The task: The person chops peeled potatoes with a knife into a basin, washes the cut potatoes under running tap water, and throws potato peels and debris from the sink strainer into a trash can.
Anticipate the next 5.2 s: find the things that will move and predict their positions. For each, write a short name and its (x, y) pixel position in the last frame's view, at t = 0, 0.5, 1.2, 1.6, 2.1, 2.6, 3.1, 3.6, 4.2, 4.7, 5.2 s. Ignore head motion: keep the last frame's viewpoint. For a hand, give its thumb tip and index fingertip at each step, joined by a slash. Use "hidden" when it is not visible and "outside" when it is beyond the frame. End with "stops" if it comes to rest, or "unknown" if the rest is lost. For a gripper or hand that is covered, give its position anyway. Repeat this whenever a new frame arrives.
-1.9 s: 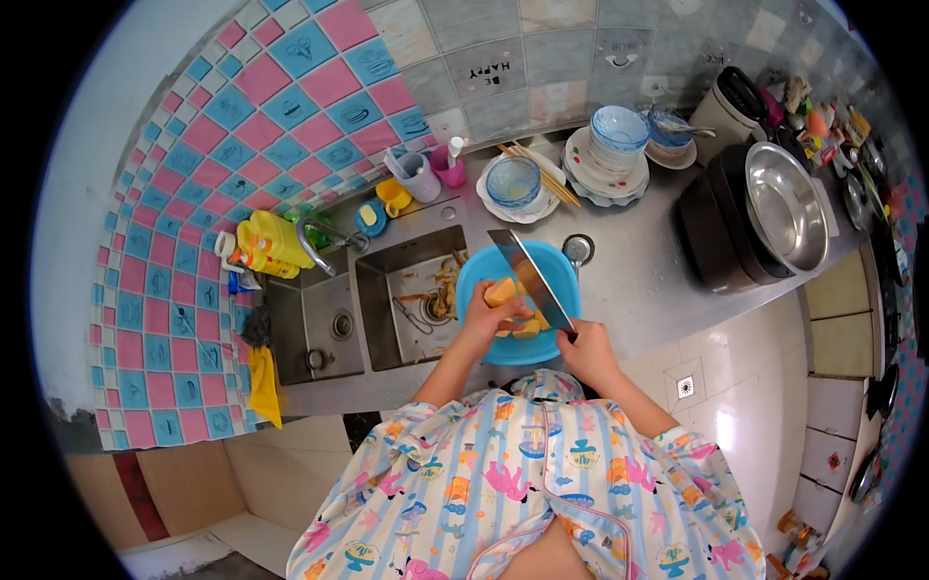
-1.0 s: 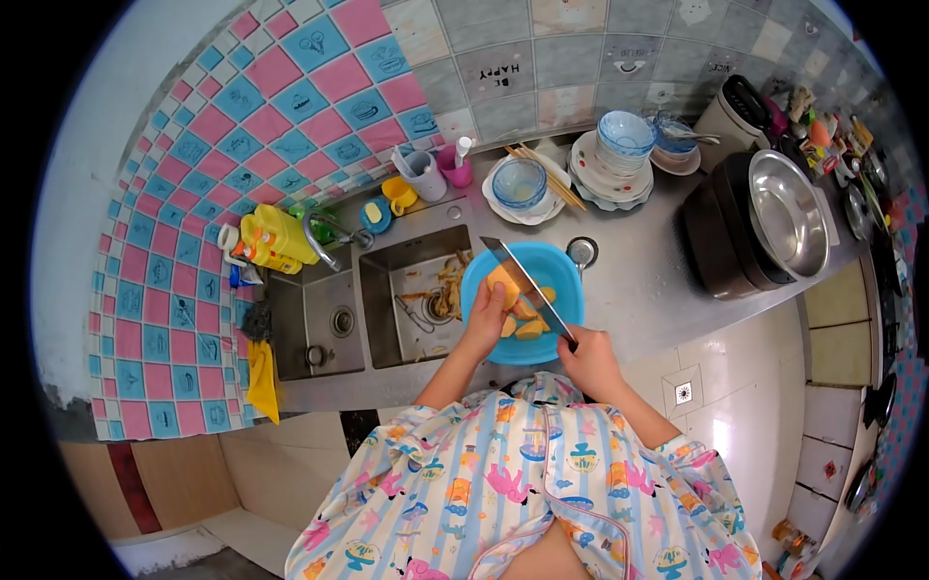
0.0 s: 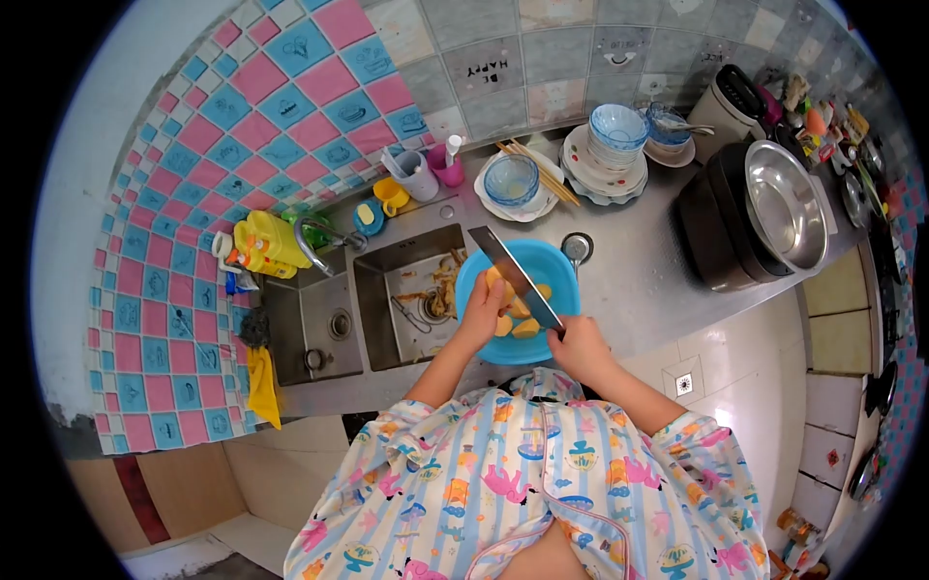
cleaver with dark wooden handle: (518, 280) (518, 278) (511, 279) (515, 279) (511, 278) (512, 281) (520, 273) (531, 273) (625, 267) (622, 253) (609, 268)
large peeled potato piece: (496, 284) (497, 288) (492, 287) (489, 282) (488, 285) (495, 295) (493, 282) (500, 291) (620, 276) (621, 277) (611, 282)
left hand: (499, 279)/(505, 273) (494, 265)/(508, 265) (491, 271)/(512, 273) (507, 282)/(506, 272) (498, 279)/(507, 273) (489, 272)/(507, 270) (522, 296)/(517, 272) (522, 304)/(513, 276) (595, 298)/(583, 273) (615, 291)/(616, 278) (616, 296)/(613, 271)
right hand: (552, 334)/(552, 331) (544, 330)/(542, 328) (542, 334)/(541, 334) (541, 332)/(539, 332) (539, 335)/(540, 337) (534, 332)/(533, 327) (541, 333)/(540, 340) (552, 333)/(552, 332) (637, 309)/(637, 312) (634, 291)/(639, 293) (625, 302)/(629, 302)

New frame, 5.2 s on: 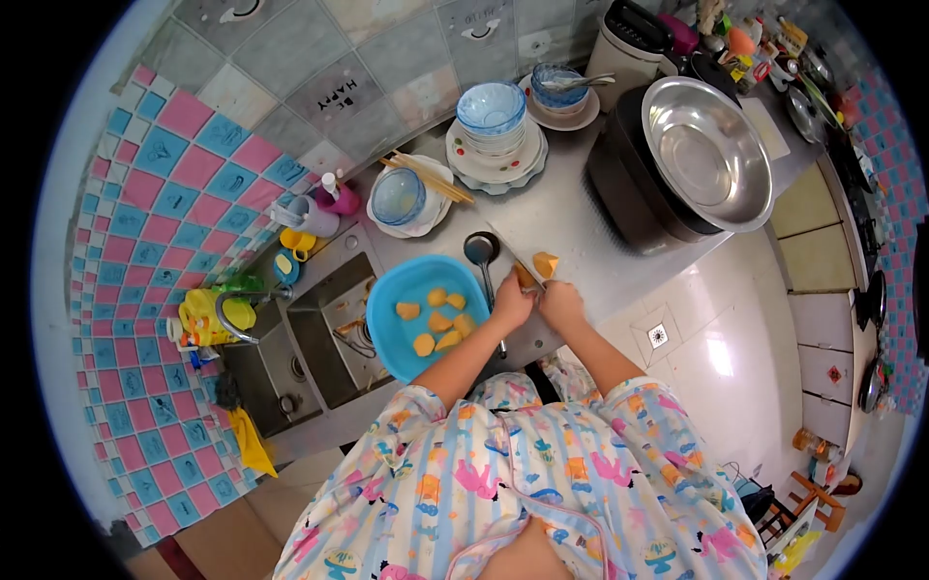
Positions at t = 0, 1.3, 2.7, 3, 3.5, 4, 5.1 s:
cleaver with dark wooden handle: (518, 261) (573, 273) (339, 370) (354, 355) (510, 278) (546, 263) (596, 257)
large peeled potato piece: (523, 275) (511, 283) (383, 334) (394, 329) (510, 281) (534, 282) (558, 270)
left hand: (531, 290)/(523, 263) (520, 289)/(507, 274) (362, 327)/(379, 331) (373, 319)/(388, 322) (497, 270)/(499, 277) (527, 279)/(519, 282) (553, 278)/(552, 260)
right hand: (542, 293)/(549, 291) (582, 321)/(583, 322) (421, 380)/(407, 364) (433, 377)/(419, 356) (538, 325)/(541, 327) (565, 308)/(570, 312) (605, 308)/(614, 285)

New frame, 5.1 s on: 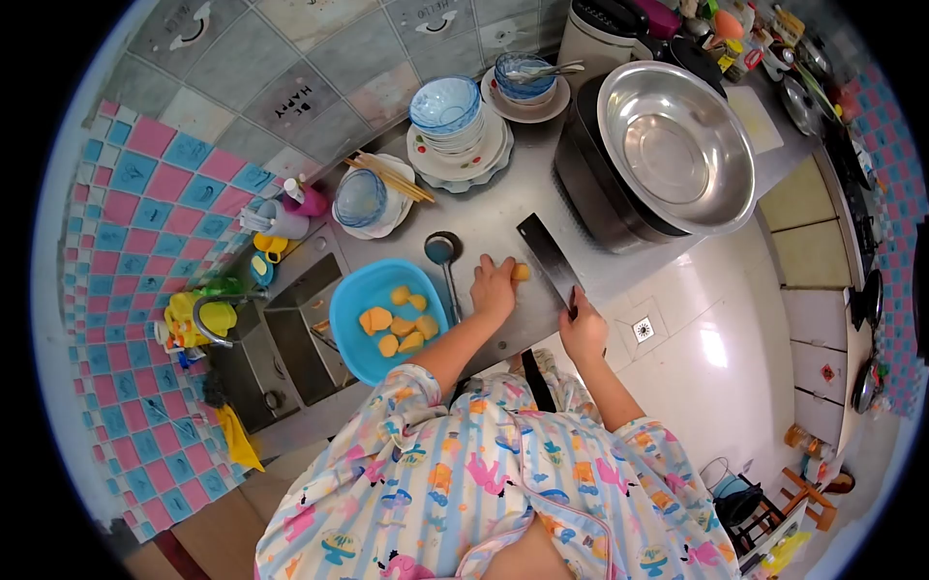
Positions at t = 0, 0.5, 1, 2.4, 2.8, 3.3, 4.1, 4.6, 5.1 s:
cleaver with dark wooden handle: (552, 261) (549, 239) (545, 234) (485, 276) stops
blue plastic basin: (389, 320) (389, 320) (389, 320) (307, 336) (293, 333) (294, 339) (288, 354) (277, 361) (282, 349)
left hand: (515, 280)/(513, 260) (514, 278)/(512, 259) (518, 275)/(515, 259) (241, 329)/(236, 322) (235, 297)/(240, 295) (238, 318)/(246, 324) (248, 352)/(249, 346) (260, 388)/(268, 383) (265, 381)/(272, 377)
right hand: (568, 312)/(578, 288) (559, 284)/(569, 260) (557, 284)/(565, 256) (329, 353)/(332, 343) (312, 349)/(313, 336) (312, 355)/(313, 342) (309, 360)/(310, 349) (258, 340)/(261, 332) (268, 360)/(265, 337)

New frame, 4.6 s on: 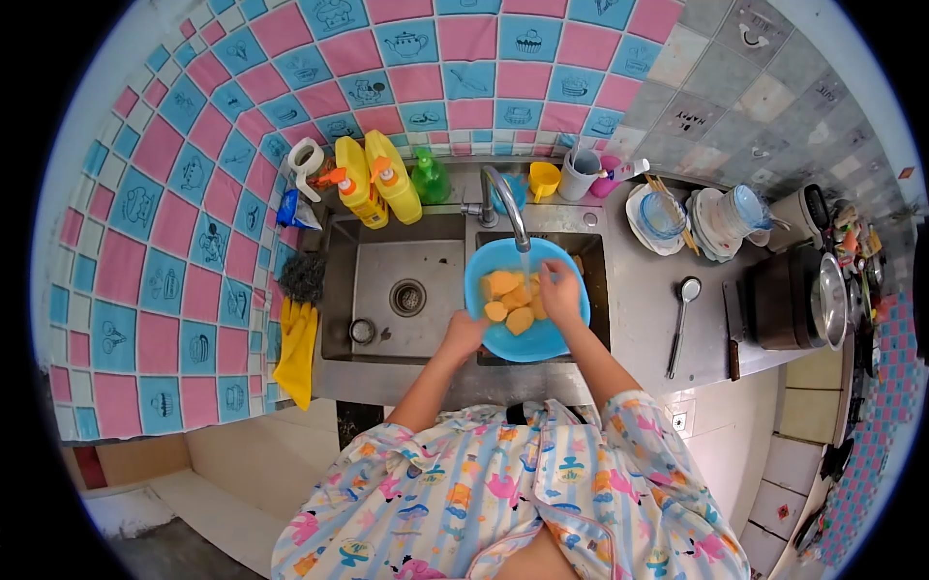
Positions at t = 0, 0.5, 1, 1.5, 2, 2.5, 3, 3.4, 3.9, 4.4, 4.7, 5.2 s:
blue plastic basin: (525, 299) (534, 290) (521, 283) (533, 290) (522, 289) (543, 286) (558, 285) (582, 281) (525, 288) (526, 298) stops
left hand: (488, 318)/(493, 317) (487, 312)/(493, 312) (476, 309)/(484, 306) (488, 314)/(491, 312) (479, 310)/(485, 306) (506, 299)/(486, 266) (584, 286)/(556, 257) (604, 291)/(575, 264) (516, 281)/(508, 268) (456, 269)/(456, 262) (448, 281)/(447, 273) (477, 297)/(471, 294)
right hand: (543, 265)/(549, 259) (504, 290)/(518, 265) (508, 296)/(509, 256) (510, 307)/(513, 283) (545, 305)/(547, 281) (584, 316)/(581, 312) (585, 298)/(594, 263) (581, 292)/(606, 268) (574, 318)/(569, 308) (572, 329)/(568, 320) (579, 333)/(578, 323) (574, 339)/(571, 330)

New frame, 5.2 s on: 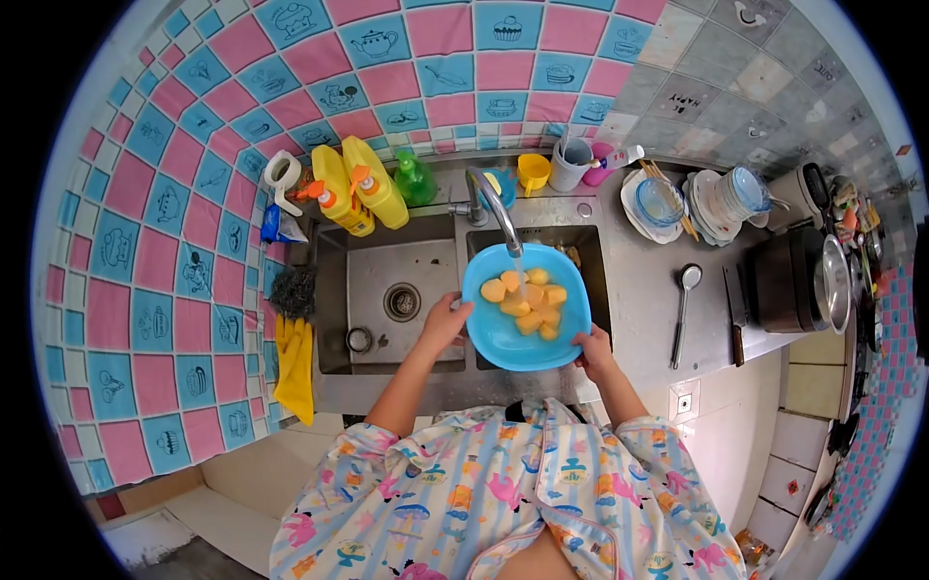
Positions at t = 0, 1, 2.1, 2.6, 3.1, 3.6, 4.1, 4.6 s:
blue plastic basin: (527, 306) (516, 304) (524, 300) (508, 308) (526, 306) (531, 305) (534, 304) (553, 304)
left hand: (471, 305)/(465, 301) (461, 216)/(454, 189) (490, 350)/(493, 335) (495, 362)/(491, 344) (476, 307)/(465, 302) (461, 199)/(450, 184) (456, 208)/(455, 195) (450, 247)/(446, 227)
right hand: (574, 340)/(571, 330) (568, 329)/(563, 318) (507, 314)/(513, 277) (589, 305)/(601, 285) (585, 335)/(579, 328) (569, 346)/(565, 339) (565, 344)/(564, 340) (594, 349)/(591, 345)

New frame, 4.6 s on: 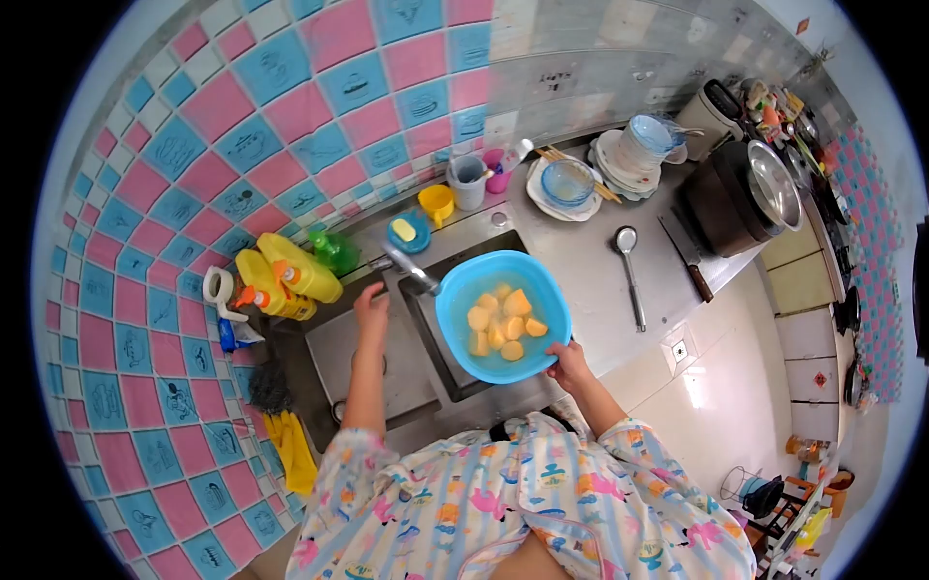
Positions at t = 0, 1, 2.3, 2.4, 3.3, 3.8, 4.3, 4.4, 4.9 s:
cleaver with dark wooden handle: (684, 251) (686, 246) (579, 278) (581, 282) (597, 271) (591, 269) (578, 280) (584, 276) (603, 276)
blue plastic basin: (502, 316) (600, 277) stops
left hand: (386, 301)/(376, 285) (583, 282)/(571, 264) (581, 315)/(578, 306) (582, 318)/(578, 309) (603, 308)/(600, 296) (594, 319)/(592, 306) (583, 320)/(577, 307) (591, 316)/(586, 305) (605, 325)/(603, 305)
right hand: (549, 347)/(545, 344) (695, 286)/(700, 278) (595, 246)/(588, 250) (596, 242)/(589, 247) (604, 260)/(605, 225) (593, 251)/(592, 247) (607, 239)/(588, 240) (607, 255)/(583, 244) (637, 239)/(622, 241)

